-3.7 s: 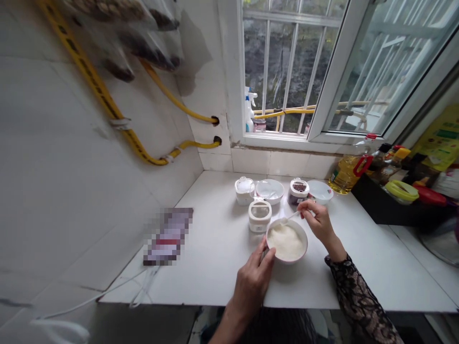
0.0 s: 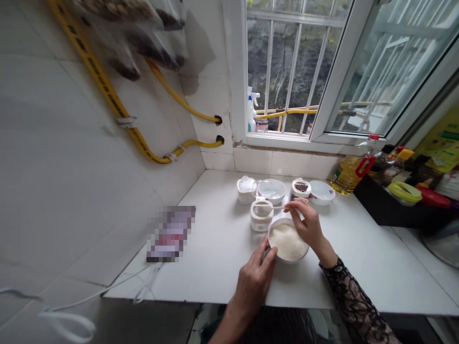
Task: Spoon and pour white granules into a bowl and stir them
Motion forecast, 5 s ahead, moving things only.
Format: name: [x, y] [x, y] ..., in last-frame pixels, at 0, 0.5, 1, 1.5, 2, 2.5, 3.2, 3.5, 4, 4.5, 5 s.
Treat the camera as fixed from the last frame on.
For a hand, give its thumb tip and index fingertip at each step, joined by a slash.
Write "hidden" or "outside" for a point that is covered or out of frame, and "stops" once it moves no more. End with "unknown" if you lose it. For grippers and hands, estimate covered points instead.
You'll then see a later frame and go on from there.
small white plastic spoon: [277, 207] [285, 223] [292, 219] [292, 221] [287, 213] [271, 212] [292, 223] [294, 219] [287, 215] [270, 211] [286, 224]
right hand: [291, 208]/[284, 211] [293, 216]/[288, 221] [304, 210]/[300, 212] [303, 211]/[300, 213] [298, 208]/[295, 208] [285, 210]/[278, 214] [301, 214]/[297, 218] [306, 209]/[303, 212] [299, 207]/[296, 208] [287, 212]/[279, 216] [295, 217]/[290, 222]

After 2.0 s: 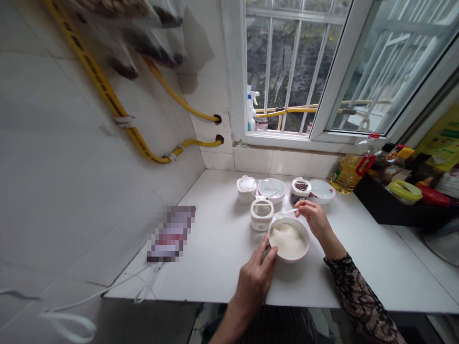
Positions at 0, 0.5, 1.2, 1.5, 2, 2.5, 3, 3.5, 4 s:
small white plastic spoon: [287, 212] [271, 211] [292, 222] [295, 218] [287, 214] [271, 211] [286, 223] [292, 218] [292, 221]
right hand: [298, 207]/[296, 207] [285, 209]/[279, 213] [301, 213]/[297, 217] [306, 208]/[303, 211] [299, 206]/[296, 207] [287, 211]/[279, 215] [295, 216]/[290, 221] [304, 209]/[301, 212] [303, 211]/[300, 213]

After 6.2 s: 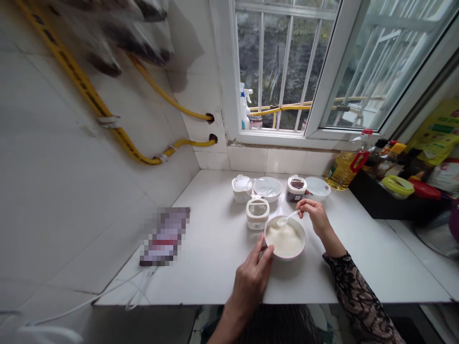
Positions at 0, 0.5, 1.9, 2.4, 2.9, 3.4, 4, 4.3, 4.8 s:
small white plastic spoon: [288, 216] [266, 210] [287, 221] [287, 220] [285, 213] [266, 209] [282, 221] [284, 219] [285, 218]
right hand: [300, 207]/[297, 210] [279, 206]/[273, 210] [299, 210]/[294, 214] [300, 209]/[296, 211] [296, 205]/[293, 206] [283, 208]/[275, 212] [289, 213]/[285, 218] [296, 207]/[292, 210] [296, 208]/[293, 210]

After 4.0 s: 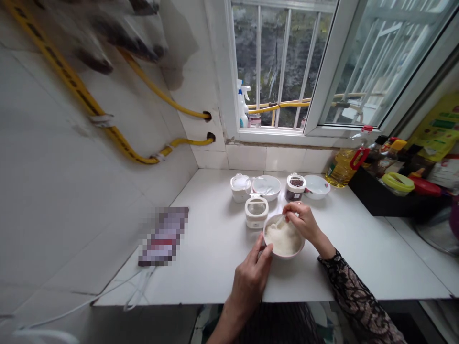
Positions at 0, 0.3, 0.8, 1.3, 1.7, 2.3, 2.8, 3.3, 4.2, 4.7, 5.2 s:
small white plastic spoon: [281, 220] [283, 217] [285, 216] [275, 204] [267, 206] [283, 220] [285, 218] [285, 219] [280, 204] [276, 205] [282, 219]
right hand: [289, 212]/[284, 216] [296, 206]/[292, 208] [296, 206]/[293, 209] [289, 198]/[287, 199] [282, 207]/[275, 211] [291, 212]/[286, 216] [296, 206]/[293, 209] [295, 209]/[290, 212] [293, 199]/[290, 200] [291, 202]/[286, 204] [289, 210]/[285, 214]

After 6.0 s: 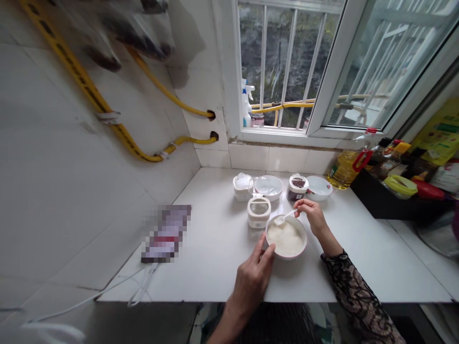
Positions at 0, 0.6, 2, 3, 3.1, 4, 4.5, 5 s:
small white plastic spoon: [286, 216] [266, 210] [285, 208] [282, 221] [283, 220] [274, 200] [287, 217] [285, 218]
right hand: [298, 206]/[295, 208] [281, 209]/[273, 212] [296, 203]/[293, 203] [290, 211]/[285, 216] [293, 209]/[289, 213] [287, 201]/[283, 202] [298, 207]/[292, 211] [296, 207]/[292, 210]

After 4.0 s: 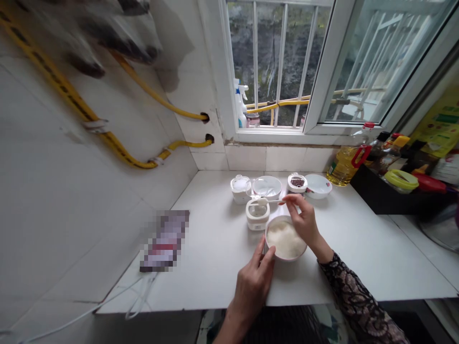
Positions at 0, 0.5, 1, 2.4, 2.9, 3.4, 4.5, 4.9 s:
small white plastic spoon: [273, 202] [287, 218] [284, 220] [286, 218] [284, 220] [283, 214] [282, 222] [286, 221]
right hand: [286, 202]/[281, 204] [297, 208]/[292, 212] [296, 208]/[291, 210] [295, 210]/[289, 214] [296, 208]/[292, 210] [295, 204]/[292, 206] [289, 214]/[284, 218] [297, 208]/[293, 211]

